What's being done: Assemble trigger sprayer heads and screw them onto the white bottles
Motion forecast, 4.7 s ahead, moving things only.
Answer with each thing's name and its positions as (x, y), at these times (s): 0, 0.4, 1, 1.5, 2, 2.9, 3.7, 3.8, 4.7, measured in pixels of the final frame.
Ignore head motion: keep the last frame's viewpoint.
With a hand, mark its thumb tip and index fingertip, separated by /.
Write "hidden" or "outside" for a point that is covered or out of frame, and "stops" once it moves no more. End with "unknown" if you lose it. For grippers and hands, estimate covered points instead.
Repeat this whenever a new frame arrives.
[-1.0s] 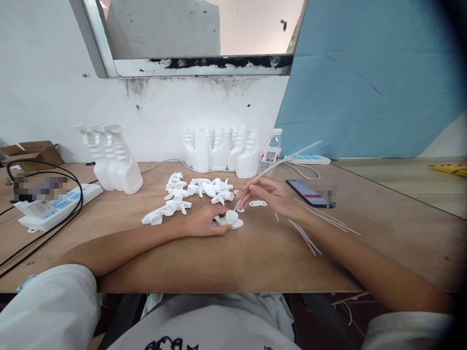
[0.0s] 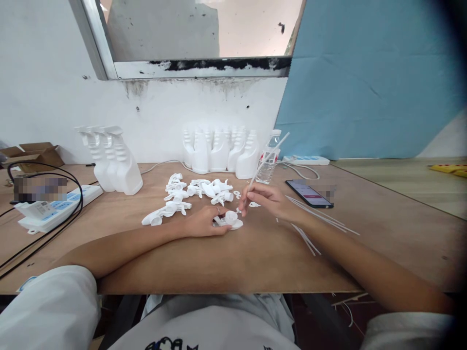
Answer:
white trigger sprayer head: (231, 221) (231, 221) (231, 221) (232, 221) (232, 222) (232, 222) (296, 98) (316, 81) outside
thin plastic dip tube: (262, 167) (264, 170) (237, 184) (240, 186) (243, 183) (243, 187) (263, 137) (270, 135) (307, 85)
white plastic bottle: (247, 160) (247, 160) (247, 160) (247, 160) (247, 160) (247, 160) (247, 160) (247, 160) (214, 143)
left hand: (230, 228)/(232, 223) (230, 228)/(232, 221) (231, 227)/(231, 221) (231, 228)/(230, 223) (231, 228)/(231, 221) (231, 227)/(231, 223) (236, 140)/(237, 146) (243, 148)/(240, 145) (203, 154)/(206, 144)
right hand: (247, 194)/(245, 202) (236, 208)/(234, 210) (230, 211)/(230, 208) (231, 208)/(233, 209) (229, 211)/(234, 213) (229, 213)/(232, 217) (281, 117)/(285, 106) (296, 98)/(301, 91) (454, 15)/(420, 29)

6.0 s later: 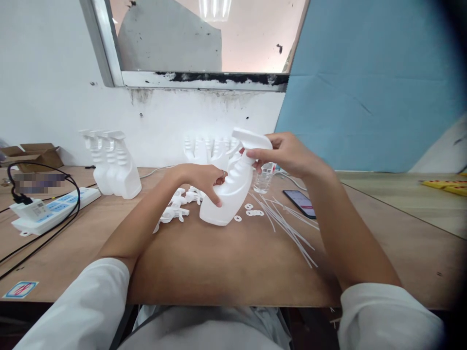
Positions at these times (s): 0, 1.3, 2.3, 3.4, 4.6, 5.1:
white trigger sprayer head: (250, 141) (228, 145) (224, 149) stops
white plastic bottle: (226, 195) (216, 205) (219, 206) stops
left hand: (222, 208)/(220, 189) (221, 139)/(219, 142) (218, 145)/(212, 148) stops
right hand: (247, 155)/(246, 157) (222, 166)/(215, 156) (227, 162)/(212, 164) (219, 164)/(214, 164) (221, 165)/(213, 166) (217, 167)/(216, 165)

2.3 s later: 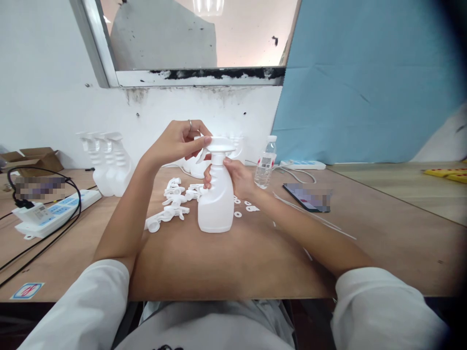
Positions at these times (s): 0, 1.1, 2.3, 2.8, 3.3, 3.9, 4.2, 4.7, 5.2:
white trigger sprayer head: (220, 146) (221, 147) (221, 148) (222, 148) (221, 149) (223, 148) (222, 147) (222, 148) (160, 114)
white plastic bottle: (216, 202) (216, 202) (217, 203) (217, 203) (217, 203) (220, 205) (220, 205) (220, 205) (177, 178)
left hand: (213, 142)/(208, 145) (215, 143)/(210, 147) (214, 145)/(208, 149) (214, 145)/(209, 148) (212, 146)/(211, 148) (170, 114)/(169, 130) (172, 118)/(171, 136) (214, 137)/(208, 148) (157, 105)/(149, 114)
right hand: (223, 158)/(208, 162) (215, 160)/(210, 162) (217, 161)/(210, 163) (213, 164)/(213, 162) (217, 162)/(215, 164) (214, 178)/(204, 168) (213, 176)/(206, 166) (210, 175)/(203, 168) (210, 212)/(198, 193)

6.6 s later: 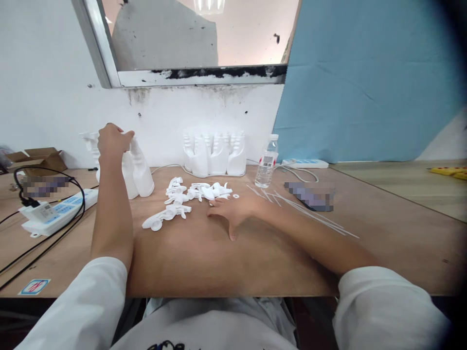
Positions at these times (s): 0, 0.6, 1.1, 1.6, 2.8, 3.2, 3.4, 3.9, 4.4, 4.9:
white trigger sprayer head: (153, 223) (166, 235) (173, 242) (189, 242) (228, 227) (227, 222) (227, 227) stops
white trigger sprayer head: (177, 211) (177, 211) (194, 221) (195, 206) stops
small white ring gasket: (240, 213) (240, 213) (236, 211) (236, 210) (224, 217) (224, 216) hidden hidden hidden hidden
right hand: (236, 242)/(208, 217) (241, 209)/(232, 206) (238, 213)/(232, 215) (236, 212)/(236, 213) (235, 225)/(225, 222) (232, 224)/(227, 221) (232, 225)/(232, 223) (231, 225)/(234, 224) (232, 226)/(229, 224) (233, 223)/(229, 223)

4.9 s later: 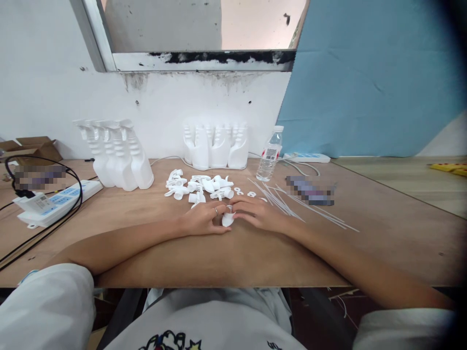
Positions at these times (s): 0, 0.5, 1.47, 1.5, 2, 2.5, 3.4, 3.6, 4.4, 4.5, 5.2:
thin plastic dip tube: hidden hidden hidden hidden hidden (279, 205) (258, 170) (256, 171) (241, 180) stops
right hand: (235, 216)/(231, 216) (236, 215)/(232, 215) (232, 219)/(220, 210) (232, 220)/(220, 210) (259, 189)/(269, 195) (272, 201)/(280, 203) (252, 186)/(250, 182) (245, 192)/(244, 190) (236, 196)/(234, 198) (235, 197)/(234, 201) (231, 200)/(234, 208)

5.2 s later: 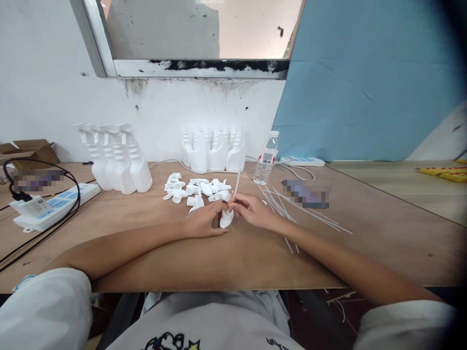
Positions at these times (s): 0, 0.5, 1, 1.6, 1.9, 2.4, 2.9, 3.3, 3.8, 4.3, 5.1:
white trigger sprayer head: (227, 218) (227, 217) (227, 210) (257, 171) (273, 169) (286, 130) (330, 90) (316, 98) (281, 110) (259, 123) (244, 137)
thin plastic dip tube: (237, 182) (235, 182) (232, 180) (247, 171) (254, 167) (263, 150) (274, 126) (265, 135) (252, 132) hidden hidden
white plastic bottle: (199, 156) (199, 156) (199, 156) (199, 156) (199, 156) (198, 154) (196, 148) (199, 150) (213, 153) (226, 181) (232, 188)
left hand: (227, 232)/(229, 213) (228, 232)/(227, 214) (230, 226)/(227, 206) (236, 181)/(233, 149) (206, 151)/(197, 135) (204, 154)/(195, 145) (194, 156)/(198, 143) (196, 158)/(201, 146) (219, 164)/(215, 149) (246, 181)/(236, 162) (246, 183)/(239, 166)
right hand: (229, 204)/(232, 211) (229, 205)/(232, 213) (233, 200)/(229, 193) (264, 171)/(264, 168) (277, 165)/(274, 163) (282, 128)/(284, 124) (321, 93)/(319, 84) (309, 101)/(306, 93) (273, 120)/(273, 106) (253, 136)/(255, 121) (246, 157)/(243, 143)

